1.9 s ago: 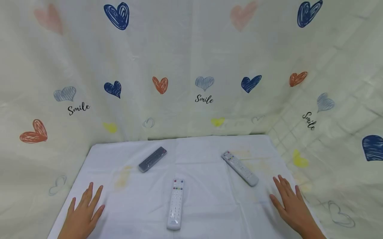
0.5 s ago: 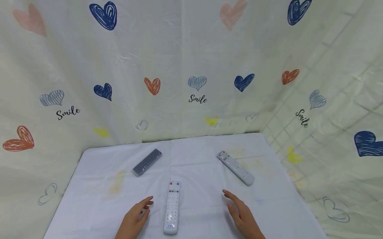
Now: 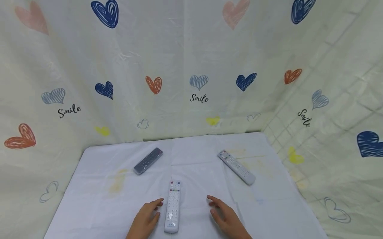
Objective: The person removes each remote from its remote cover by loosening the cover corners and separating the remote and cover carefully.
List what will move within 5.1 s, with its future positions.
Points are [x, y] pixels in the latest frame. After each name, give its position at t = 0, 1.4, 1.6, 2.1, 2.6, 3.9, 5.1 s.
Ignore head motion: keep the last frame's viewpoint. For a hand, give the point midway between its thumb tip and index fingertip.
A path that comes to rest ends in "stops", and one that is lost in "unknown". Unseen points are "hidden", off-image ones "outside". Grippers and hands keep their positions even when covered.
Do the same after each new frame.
white remote with colored buttons: [173, 206] [178, 199] [179, 199] [183, 200] [183, 204] [182, 216] [182, 215]
translucent silicone remote cover: [173, 206] [178, 199] [179, 199] [183, 200] [183, 204] [182, 216] [182, 215]
left hand: [166, 208] [180, 204] [181, 201] [187, 196] [189, 190] [191, 192] [193, 194]
right hand: [214, 204] [189, 215] [191, 208] [197, 195] [196, 185] [193, 191] [198, 189]

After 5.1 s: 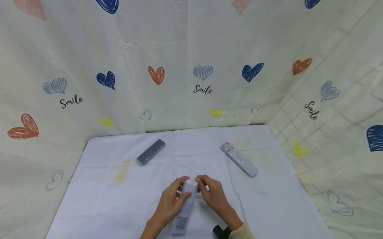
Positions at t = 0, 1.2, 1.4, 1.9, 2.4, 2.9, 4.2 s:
white remote with colored buttons: [185, 206] [189, 202] [188, 201] [188, 202] [187, 203] [187, 200] [190, 198]
translucent silicone remote cover: [185, 206] [189, 202] [188, 201] [188, 202] [187, 203] [187, 200] [190, 199]
left hand: [196, 186] [194, 185] [193, 184] [192, 186] [188, 184] [184, 182] [187, 181]

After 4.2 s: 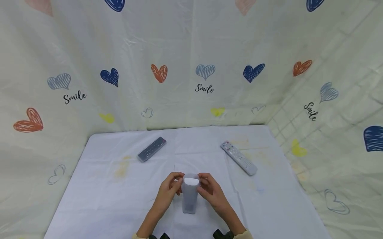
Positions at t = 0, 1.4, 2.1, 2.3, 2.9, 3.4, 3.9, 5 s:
white remote with colored buttons: [190, 195] [191, 198] [190, 202] [190, 202] [191, 194] [194, 193] [185, 186] [181, 182]
translucent silicone remote cover: [190, 196] [190, 204] [190, 208] [190, 208] [190, 205] [189, 205] [187, 199] [187, 196]
left hand: [188, 178] [188, 197] [187, 203] [188, 202] [191, 197] [195, 190] [186, 181] [184, 171]
right hand: [202, 182] [201, 200] [203, 207] [203, 206] [202, 204] [201, 202] [199, 195] [199, 191]

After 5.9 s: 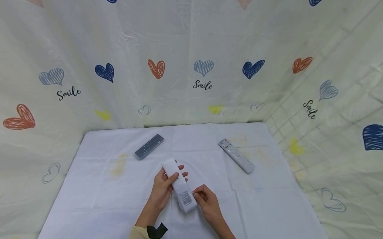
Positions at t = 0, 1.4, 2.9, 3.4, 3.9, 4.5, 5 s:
white remote with colored buttons: [179, 186] [173, 176] [167, 170] [163, 169] [162, 170] [164, 164] [167, 165]
translucent silicone remote cover: [186, 200] [187, 196] [189, 176] [188, 178] [187, 181] [186, 180] [186, 187]
left hand: [182, 168] [173, 160] [157, 161] [154, 160] [155, 159] [160, 150] [167, 151]
right hand: [199, 194] [202, 195] [194, 182] [192, 185] [195, 189] [195, 183] [196, 180]

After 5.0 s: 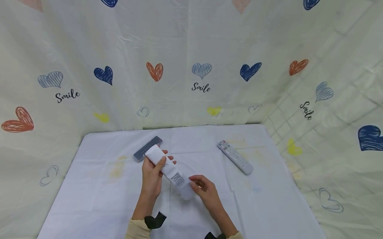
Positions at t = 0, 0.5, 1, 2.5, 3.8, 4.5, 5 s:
white remote with colored buttons: [165, 166] [163, 167] [163, 169] [155, 173] [158, 179] [162, 176] [169, 179]
translucent silicone remote cover: [184, 188] [183, 192] [185, 195] [190, 180] [183, 157] stops
left hand: [166, 152] [163, 153] [163, 154] [153, 157] [157, 164] [168, 166] [182, 174]
right hand: [195, 181] [194, 187] [195, 190] [198, 175] [193, 154] [198, 163] [190, 182]

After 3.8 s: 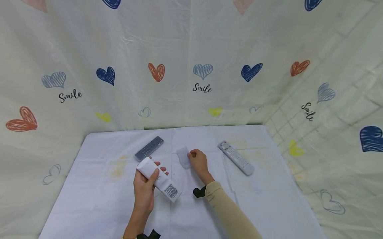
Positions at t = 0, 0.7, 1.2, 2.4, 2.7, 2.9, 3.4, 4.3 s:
white remote with colored buttons: [159, 179] [163, 176] [170, 178] [187, 191] [187, 189] [189, 190] [187, 196] [187, 198]
left hand: [158, 164] [169, 165] [183, 174] [197, 199] [191, 194] [188, 191] [183, 186] [187, 190]
right hand: [194, 154] [199, 163] [191, 182] [193, 180] [195, 177] [197, 177] [198, 180] [196, 184]

